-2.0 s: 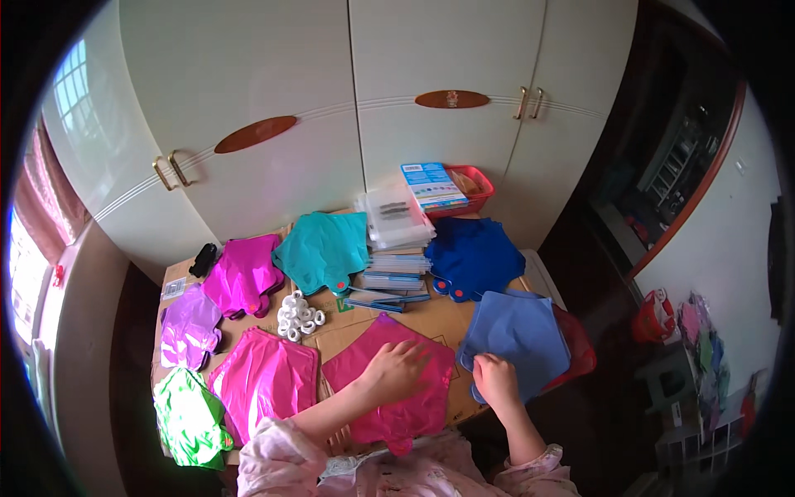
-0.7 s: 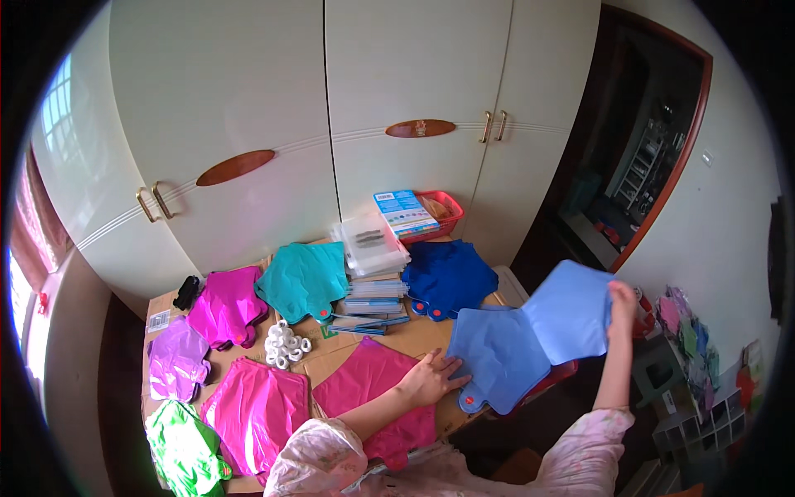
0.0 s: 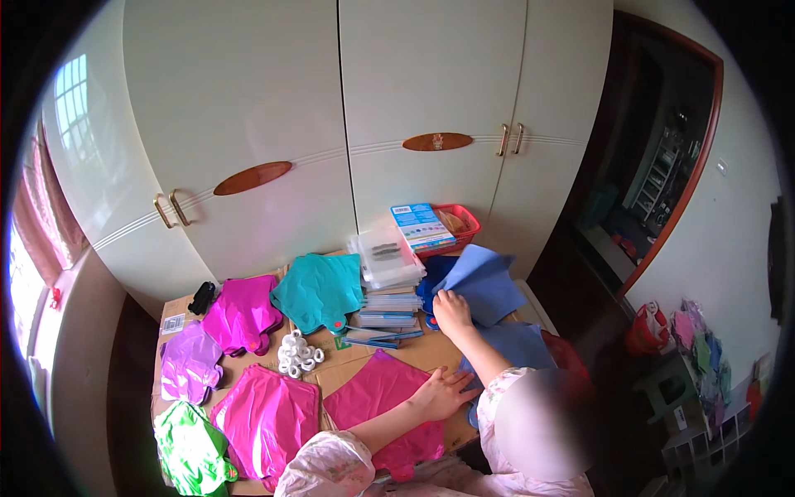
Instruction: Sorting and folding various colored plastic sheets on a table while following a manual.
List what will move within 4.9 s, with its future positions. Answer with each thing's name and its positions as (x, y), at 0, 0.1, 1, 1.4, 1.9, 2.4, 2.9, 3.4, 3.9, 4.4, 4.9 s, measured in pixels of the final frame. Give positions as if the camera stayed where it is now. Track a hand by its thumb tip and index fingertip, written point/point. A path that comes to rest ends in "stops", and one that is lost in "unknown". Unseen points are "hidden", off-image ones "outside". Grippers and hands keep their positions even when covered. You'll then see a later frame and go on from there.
light blue foil sheet: (481, 285) (477, 282) (469, 288) (470, 283) (519, 304) (553, 212) (437, 216) (325, 279) (321, 280) (331, 268) (299, 246)
dark blue foil sheet: (432, 276) (432, 276) (430, 307) (437, 303) (495, 266) (543, 219) (400, 243) (291, 264) (286, 271) (294, 265) hidden
teal foil sheet: (319, 290) (319, 290) (319, 290) (319, 290) (319, 290) (319, 290) (319, 290) (319, 290) (305, 317) (311, 299) (366, 207)
left hand: (461, 401)/(476, 388) (461, 400)/(472, 389) (453, 387)/(461, 371) (434, 318)/(435, 297) (437, 324)/(441, 314) (360, 275)/(359, 278) (360, 285)/(357, 285) (265, 307)/(264, 301) (300, 329)/(294, 320) (313, 320)/(310, 315) (319, 324)/(320, 319)
right hand: (438, 304)/(440, 303) (434, 303)/(436, 302) (432, 304)/(436, 304) (439, 296)/(441, 298) (524, 258)/(518, 251) (543, 228)/(540, 223) (437, 244)/(428, 237) (319, 324)/(320, 317) (318, 318)/(324, 313) (325, 295)/(332, 295) (386, 168)/(394, 176)

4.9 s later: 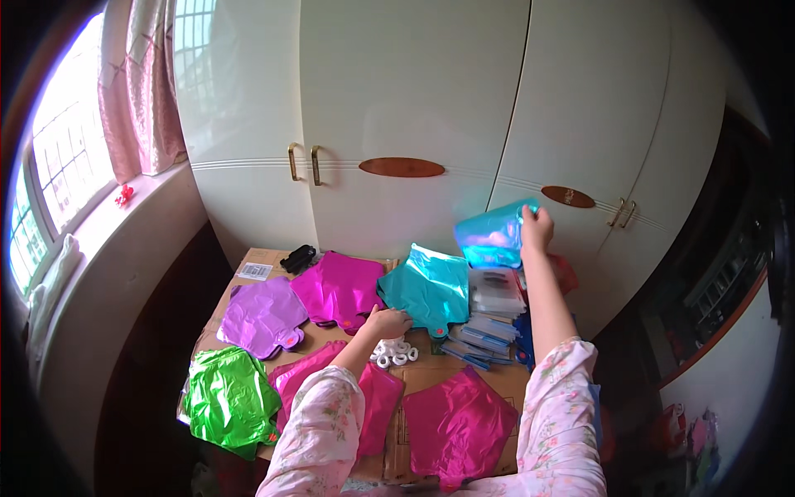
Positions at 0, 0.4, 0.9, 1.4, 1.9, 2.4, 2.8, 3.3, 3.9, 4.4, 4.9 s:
light blue foil sheet: (427, 247) (415, 210) (334, 280) (339, 282) (352, 274) hidden hidden hidden (276, 303) (269, 307) (270, 306)
teal foil sheet: (493, 234) hidden hidden hidden (308, 271) (394, 185) (438, 146) (362, 164) hidden hidden hidden
magenta foil sheet: (339, 288) (339, 288) (329, 303) (320, 317) (323, 297) (381, 225) (409, 198) (336, 222) hidden hidden hidden
lilac foil sheet: (265, 316) (265, 316) (265, 316) (265, 316) (265, 316) (265, 316) (265, 316) (265, 316) (265, 316) (265, 316) (264, 346)
left hand: (409, 325)/(409, 320) (385, 312)/(380, 307) (309, 334)/(305, 327) (312, 321)/(311, 309) (326, 322)/(330, 312) (326, 324)/(330, 314) (330, 321)/(333, 313) (321, 318)/(320, 309) (237, 317)/(238, 317) (246, 362)/(237, 345) (255, 358)/(255, 342)
right hand: (525, 205)/(528, 215) (391, 231)/(383, 227) (319, 322)/(325, 320) (323, 311)/(328, 309) (336, 291)/(339, 293) (435, 194)/(438, 196) (457, 158)/(460, 161) (350, 181)/(355, 177) (276, 345)/(277, 345) (266, 346)/(268, 345) (268, 343)/(269, 337)

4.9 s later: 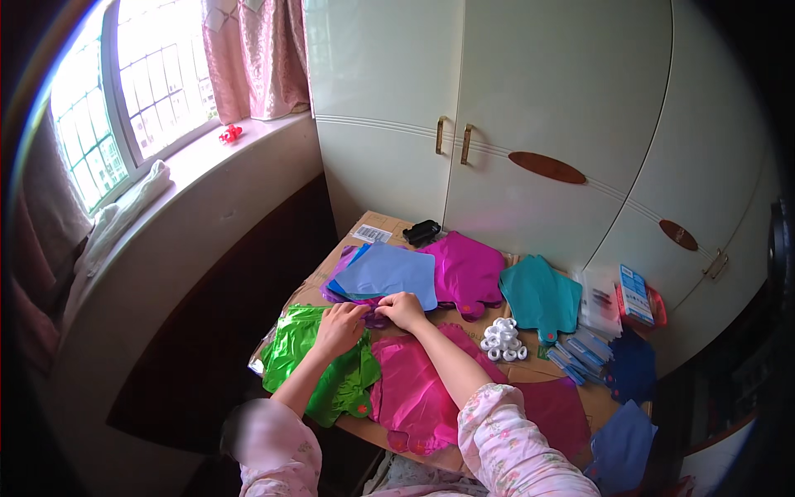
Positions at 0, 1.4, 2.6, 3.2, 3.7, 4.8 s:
light blue foil sheet: (389, 273) hidden (319, 354) (321, 353) (322, 349) (611, 411)
lilac foil sheet: (366, 311) (467, 215) hidden hidden hidden hidden
left hand: (362, 322)/(366, 307) (353, 303)/(322, 289) (288, 359)/(281, 339) (314, 416)/(318, 409) (291, 395)/(263, 370) (522, 468)/(534, 418)
right hand: (377, 309)/(379, 304) (502, 207)/(502, 209) (329, 408)/(335, 408) (328, 401)/(329, 392) (326, 395)/(327, 390) (557, 482)/(562, 476)

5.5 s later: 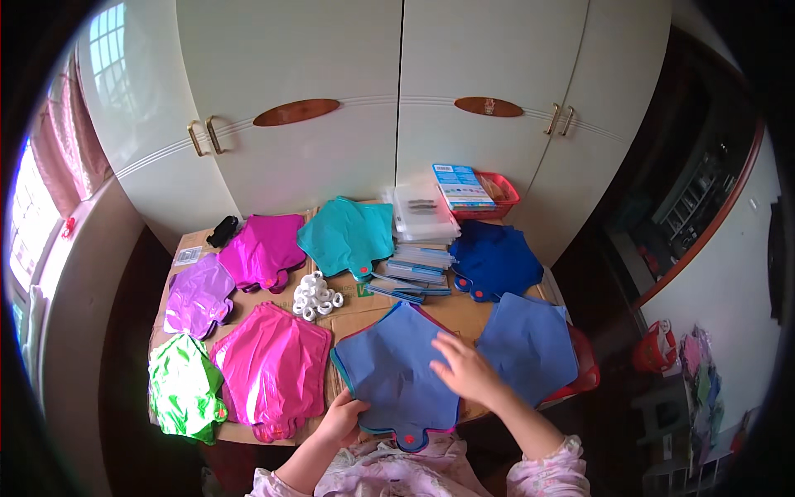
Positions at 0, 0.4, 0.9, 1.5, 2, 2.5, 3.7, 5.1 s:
light blue foil sheet: (397, 373) (401, 374) (393, 397) (403, 396) (398, 398) (397, 399) (400, 383) (403, 397)
left hand: (369, 402)/(372, 382) (354, 453)/(363, 439) (400, 446)/(402, 440) (406, 451)/(416, 457) (397, 451)/(407, 453) (386, 442)/(410, 451) (413, 433)/(419, 441) (398, 451)/(406, 460)
right hand: (433, 365)/(436, 341) (424, 341)/(430, 313) (418, 365)/(420, 341) (410, 339)/(413, 320) (391, 317)/(394, 332) (388, 323)/(401, 329) (395, 313)/(399, 313) (402, 324)/(402, 327)

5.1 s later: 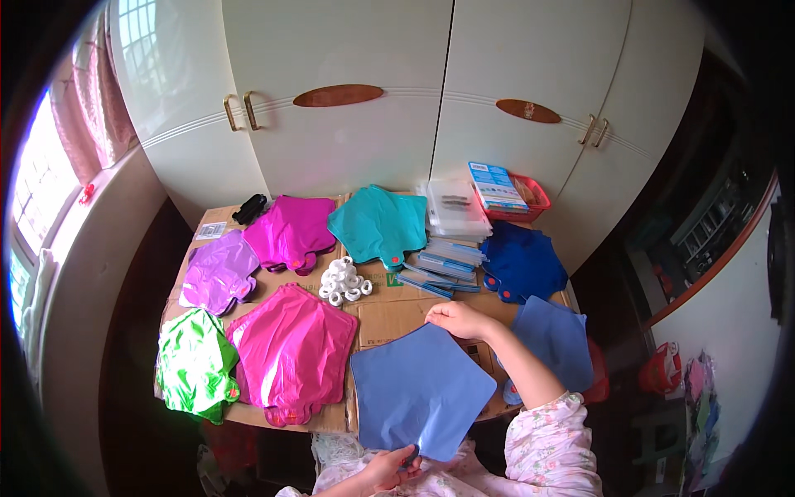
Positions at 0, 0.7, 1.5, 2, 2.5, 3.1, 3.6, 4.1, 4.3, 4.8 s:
light blue foil sheet: (421, 391) (420, 392) (421, 387) (420, 385) (416, 371) (418, 361) (419, 361) stops
left hand: (409, 445)/(416, 455) (410, 443)/(421, 452) (417, 437)/(425, 446) (422, 435)/(429, 444) (425, 421)/(429, 432) (426, 413)/(433, 422) (390, 399)/(386, 395) (373, 352)/(358, 350) (392, 360)/(381, 355) (384, 376)/(368, 365)
right hand: (428, 318)/(427, 321) (426, 316)/(432, 322) (421, 313)/(426, 315) (419, 312)/(425, 315) (414, 329)/(415, 317) (405, 361)/(404, 342) (406, 362)/(401, 338) stops

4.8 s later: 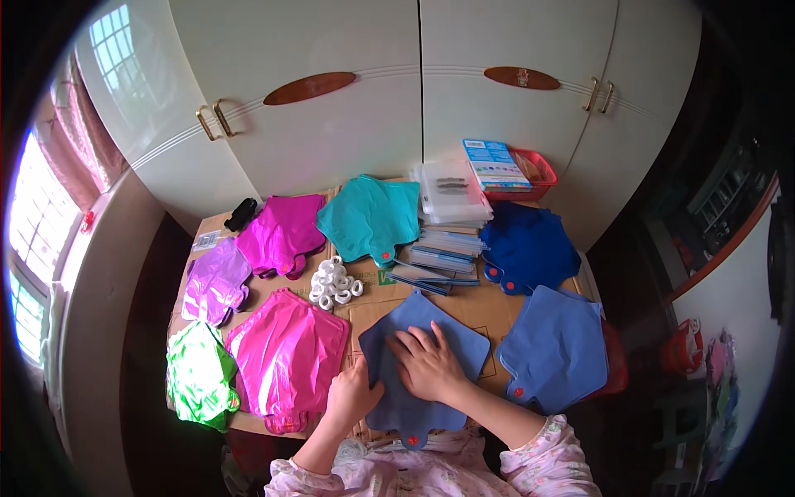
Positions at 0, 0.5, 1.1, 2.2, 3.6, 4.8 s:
pink foil sheet: hidden (385, 349) (397, 346) (401, 370) stops
left hand: (381, 381)/(364, 369) (395, 382)/(388, 380) (406, 385)/(402, 374) (401, 382)/(397, 338) (391, 355)/(396, 323) (393, 425)/(401, 353)
right hand: (401, 366)/(392, 339) (402, 367)/(395, 346) (413, 351)/(417, 343) (417, 351)/(421, 345) (411, 386)/(412, 362) (408, 418)/(414, 360)

